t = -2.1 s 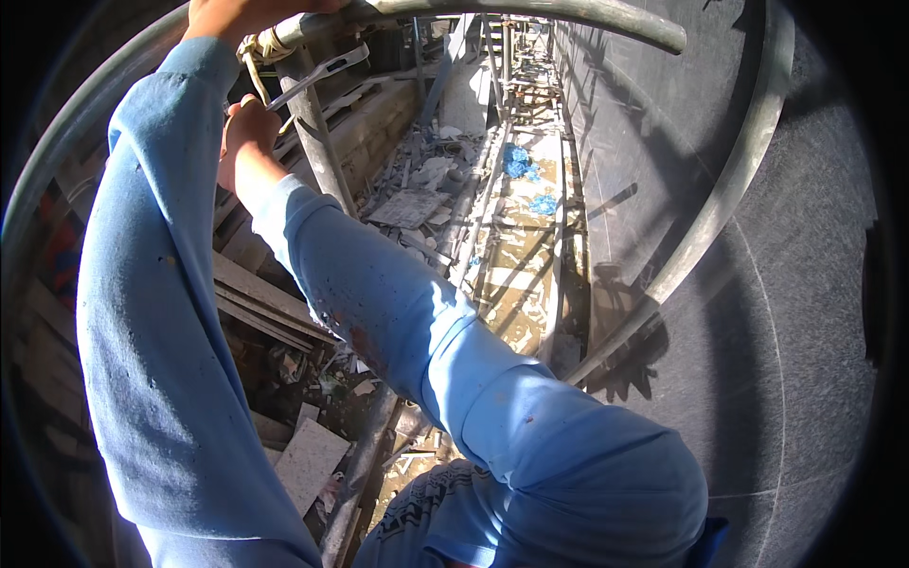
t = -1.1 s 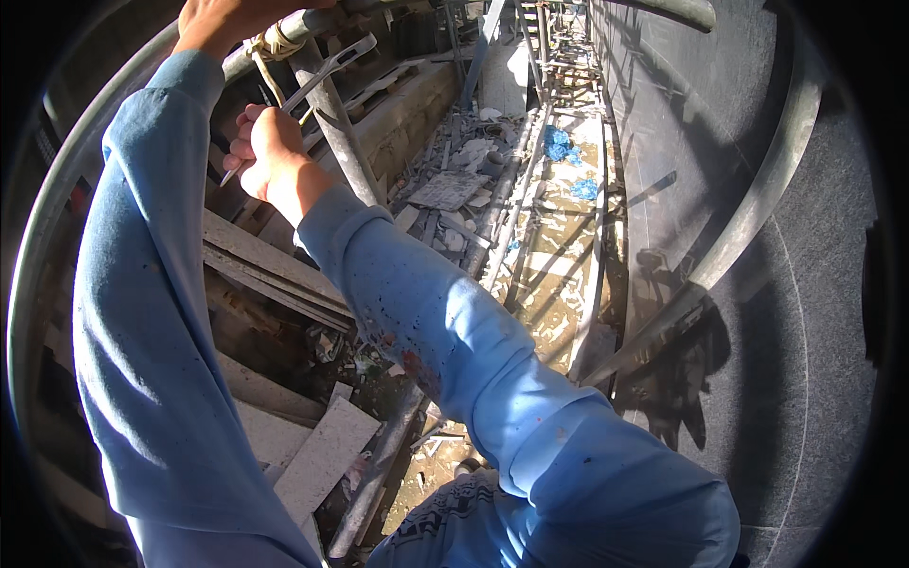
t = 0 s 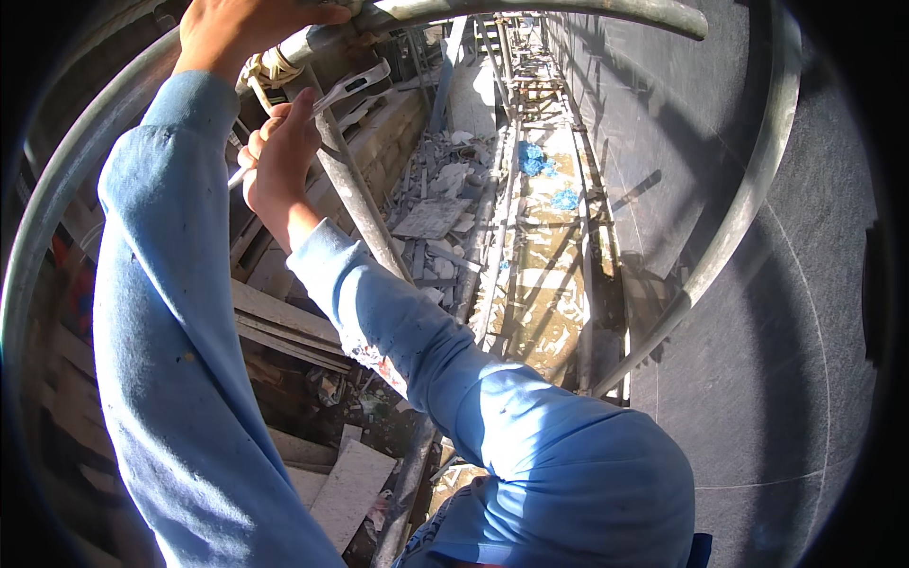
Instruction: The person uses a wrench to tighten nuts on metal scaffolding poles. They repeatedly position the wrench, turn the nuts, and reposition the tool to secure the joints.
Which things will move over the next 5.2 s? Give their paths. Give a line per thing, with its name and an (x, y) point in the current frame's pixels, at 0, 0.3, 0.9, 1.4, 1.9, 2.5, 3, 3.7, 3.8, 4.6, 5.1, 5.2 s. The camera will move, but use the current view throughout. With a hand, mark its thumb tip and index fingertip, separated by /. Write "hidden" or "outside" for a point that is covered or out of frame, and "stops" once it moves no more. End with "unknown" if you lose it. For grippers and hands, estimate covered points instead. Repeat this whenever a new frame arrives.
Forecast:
metal ratchet wrench: (315, 109) (400, 221) (575, 378) (544, 320) (514, 343) (509, 386) (511, 392) (514, 401) (514, 400) (496, 386) (520, 163) (521, 172)
left hand: (333, 19)/(260, 3) (341, 22)/outside outside outside outside outside outside outside outside outside outside outside
right hand: (315, 92)/(278, 117) (382, 214)/(377, 235) (571, 383)/(574, 395) (534, 320)/(542, 331) (511, 351)/(514, 358) (503, 390)/(510, 394) (479, 402)/(489, 402) (502, 408)/(509, 408) (504, 406)/(512, 408) (493, 391)/(505, 394) (548, 161)/(509, 193) (531, 181)/(503, 213)

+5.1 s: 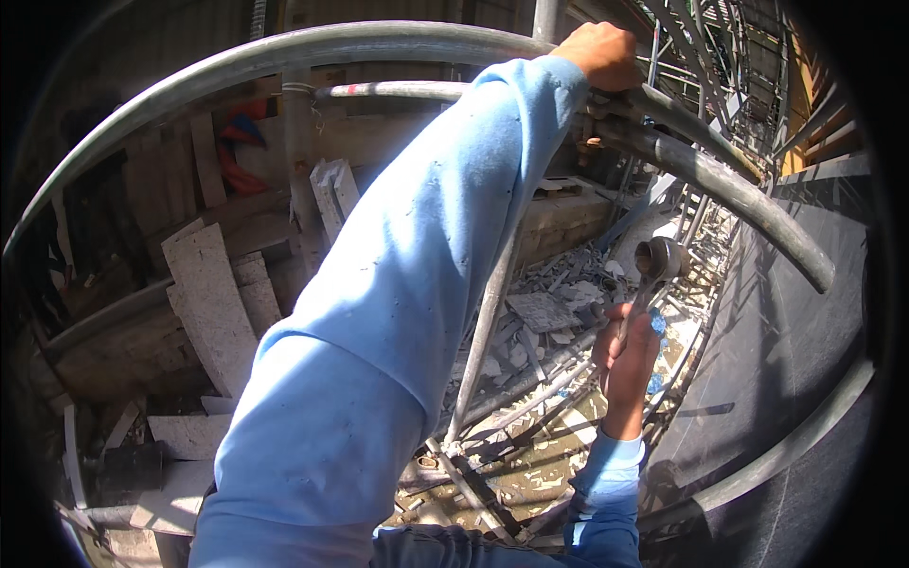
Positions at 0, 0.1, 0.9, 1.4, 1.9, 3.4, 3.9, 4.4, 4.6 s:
metal ratchet wrench: (635, 310) (630, 317) (650, 325) (651, 322) (464, 416) (331, 495) (326, 514) (234, 520) (235, 520)
left hand: (645, 84)/(629, 68) (649, 79)/(630, 63) (621, 307)/(617, 206) (518, 339)/(520, 276) (408, 452)/(405, 428) (349, 484)/(347, 492) (336, 509)/(336, 510) (242, 515)/(244, 516) (241, 522)/(242, 522)
right hand: (653, 322)/(612, 325) (632, 328)/(597, 336) (644, 307)/(631, 299) (643, 299)/(621, 290) (488, 403)/(494, 403) (320, 300)/(364, 260) (341, 532)/(318, 509) (261, 455)/(256, 430) (246, 433)/(238, 408)

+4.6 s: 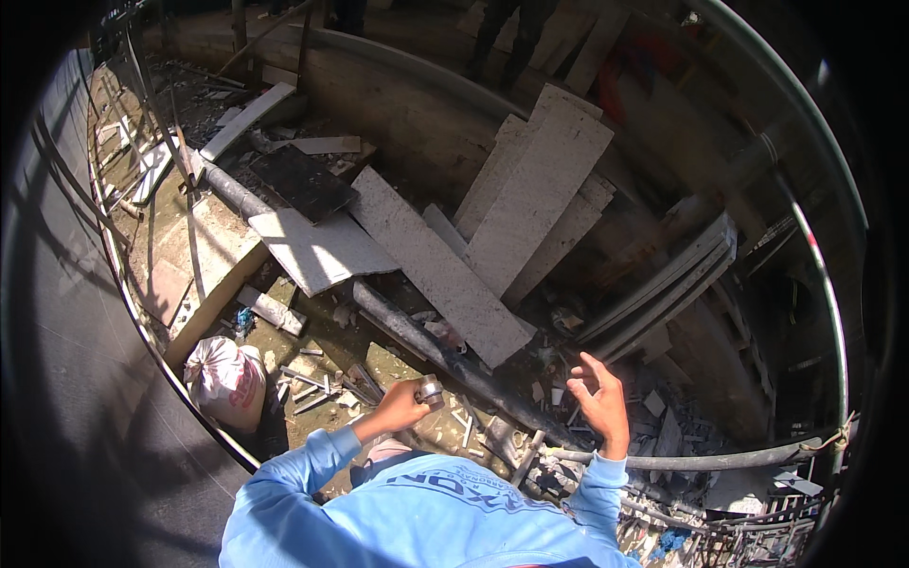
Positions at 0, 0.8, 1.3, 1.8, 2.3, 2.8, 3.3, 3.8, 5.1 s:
metal ratchet wrench: (426, 395) (340, 464) (290, 447) (204, 285) (226, 263) (253, 240) (284, 215) (387, 354) (740, 530)
left hand: (436, 405)/(428, 400) (354, 456)/(336, 459) (297, 433)/(292, 445) (212, 281)/(204, 284) (245, 273)/(235, 278) (264, 255)/(257, 258) (293, 216)/(291, 221) (345, 343)/(433, 367) unknown
right hand: (571, 385)/(581, 355) (434, 333)/(425, 305) (364, 235)/(359, 210) (357, 65)/(373, 44) outside outside (305, 172)/(333, 160) (359, 372)/(355, 365) (744, 541)/(746, 521)

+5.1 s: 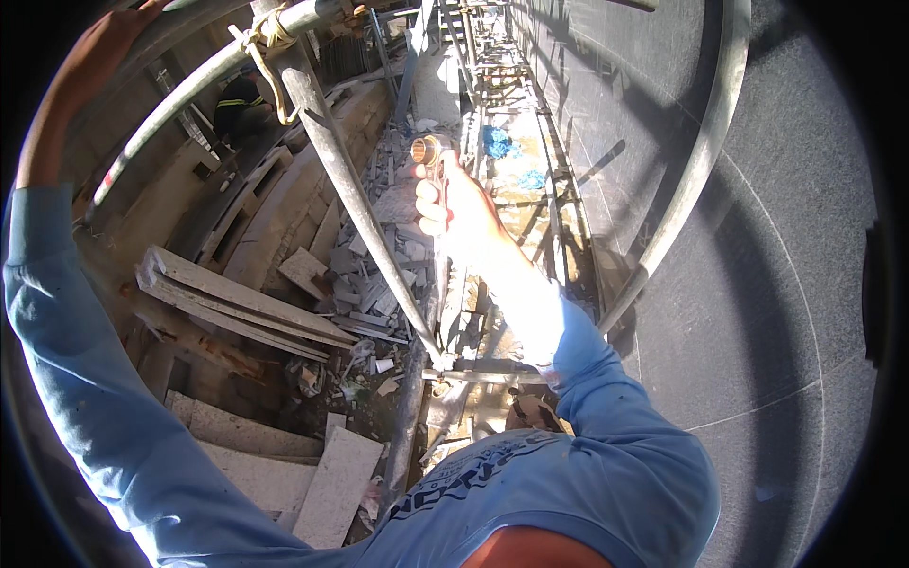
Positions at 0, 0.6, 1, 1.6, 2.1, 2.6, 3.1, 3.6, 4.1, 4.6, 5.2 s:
metal ratchet wrench: (433, 177) (276, 90) (300, 87) (284, 87) (288, 90) (292, 91) (284, 82) (291, 82) (279, 74) (270, 84) (285, 75)
right hand: (452, 153)/(416, 173) (366, 46)/(316, 54) (363, 46)/(306, 59) (363, 39)/(309, 46) (354, 49)/(301, 56) (343, 47)/(320, 50) (343, 45)/(294, 50) (338, 48)/(286, 79) (328, 41)/(336, 69) (315, 36)/(317, 52) (334, 18)/(329, 42)

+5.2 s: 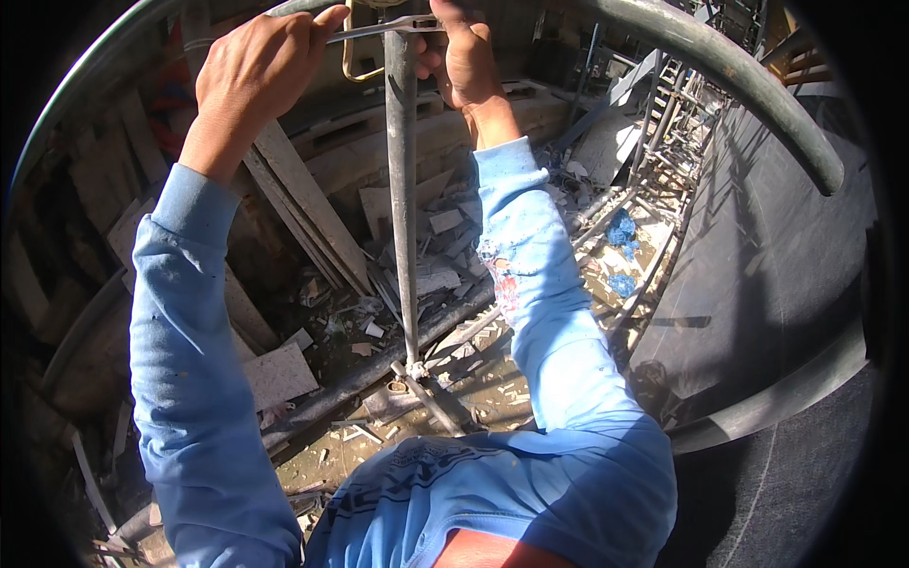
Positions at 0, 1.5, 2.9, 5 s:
metal ratchet wrench: (348, 34) (407, 28) (385, 23) (396, 21)
left hand: (339, 23)/(290, 53) (381, 34)/(378, 22) (357, 30)/(357, 17) (372, 25)/(363, 18)
right hand: outside/(420, 18) (399, 26)/(431, 12) (385, 20)/outside (391, 23)/(428, 19)

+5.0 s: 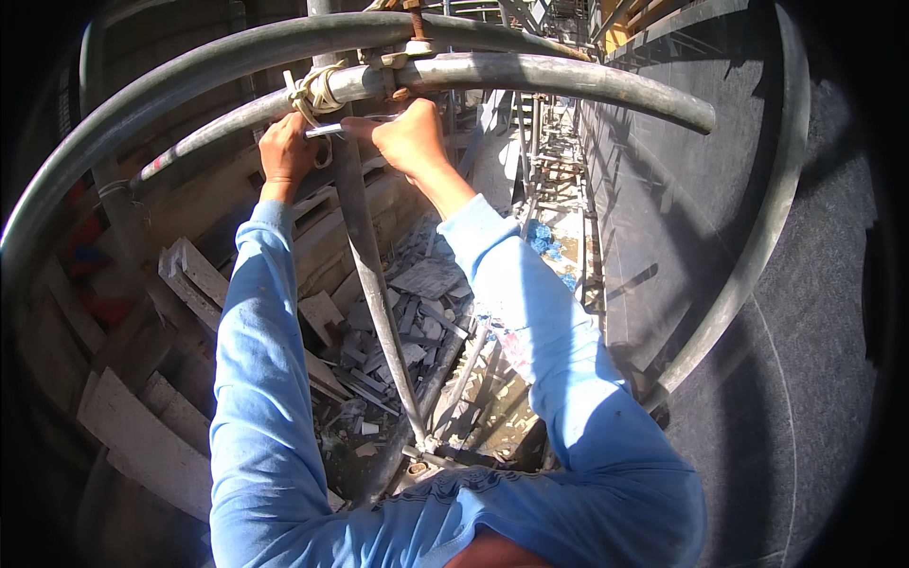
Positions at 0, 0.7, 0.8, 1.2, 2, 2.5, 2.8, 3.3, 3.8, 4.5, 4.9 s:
metal ratchet wrench: (335, 128) (334, 140) (329, 140) (338, 136) (344, 138) (339, 130) (350, 143) (339, 135) (337, 137) (359, 140) (345, 130)
left hand: (306, 137)/(298, 130) (304, 163)/(274, 164) (299, 161)/(275, 160) (314, 147)/(295, 146) (312, 144)/(270, 154) (292, 123)/(300, 142) (352, 152)/(307, 170) (273, 126)/(274, 148) (292, 142)/(280, 154) (334, 168)/(326, 160) (285, 127)/(278, 146)
right hand: (343, 131)/(367, 120) (380, 137)/(375, 138) (371, 138)/(374, 127) (361, 145)/(370, 119) (372, 134)/(384, 103) (374, 137)/(396, 116) (371, 143)/(366, 133) (373, 139)/(395, 122) (401, 132)/(375, 135) (378, 141)/(380, 139) (375, 140)/(398, 129)

